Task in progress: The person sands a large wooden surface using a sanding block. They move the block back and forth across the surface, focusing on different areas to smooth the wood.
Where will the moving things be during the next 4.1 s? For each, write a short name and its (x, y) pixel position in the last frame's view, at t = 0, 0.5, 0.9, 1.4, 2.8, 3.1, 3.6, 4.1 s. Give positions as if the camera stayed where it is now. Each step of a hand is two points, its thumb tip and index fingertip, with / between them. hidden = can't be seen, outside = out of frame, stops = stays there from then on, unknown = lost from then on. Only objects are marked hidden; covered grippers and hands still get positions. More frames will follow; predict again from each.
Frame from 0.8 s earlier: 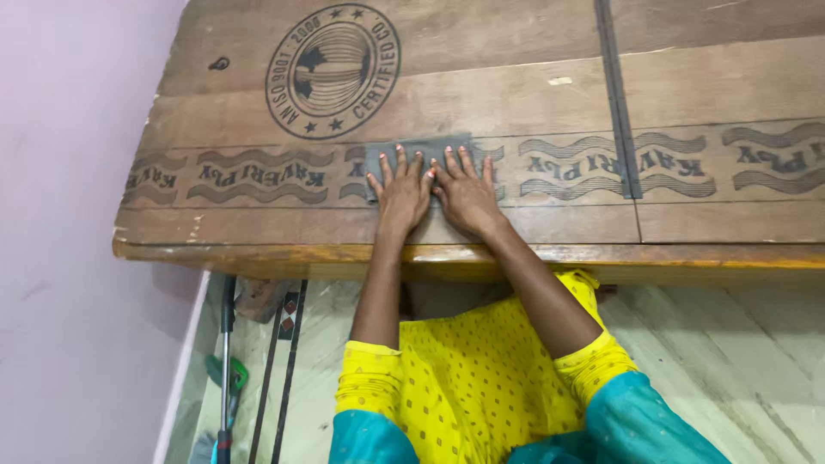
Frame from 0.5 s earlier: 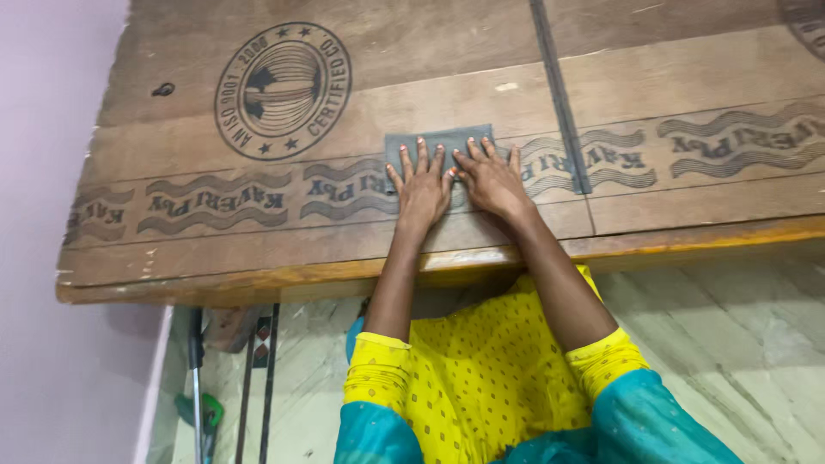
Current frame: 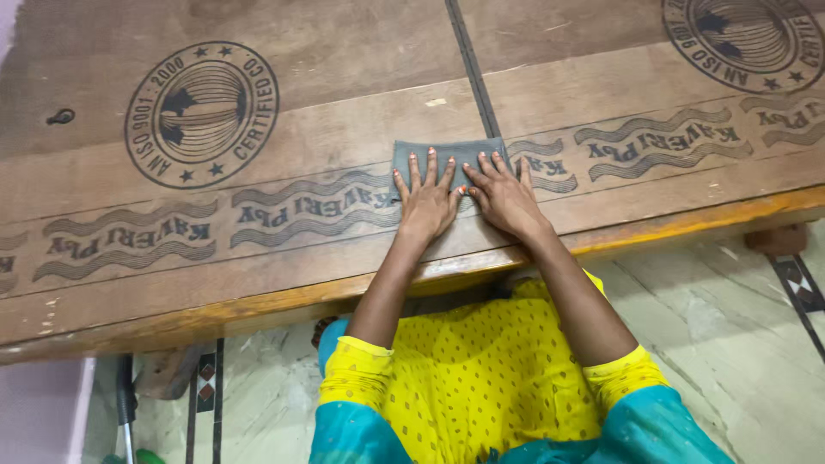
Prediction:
grey sanding pad: (451, 169) (456, 199) (386, 220) (141, 259) (229, 195) (88, 278) (290, 229) (383, 220)
left hand: (462, 190)/(451, 159) (463, 225)/(460, 194) (397, 236)/(387, 209) (156, 265)/(133, 256) (238, 204)/(219, 187) (116, 281)/(81, 275) (298, 245)/(286, 217) (333, 212)/(327, 189)
right hand: (470, 192)/(466, 166) (474, 224)/(477, 206) (417, 235)/(410, 217) (403, 227)/(398, 209) (406, 195)/(402, 178) (404, 197)/(397, 179) (411, 198)/(409, 182) (373, 228)/(358, 216)

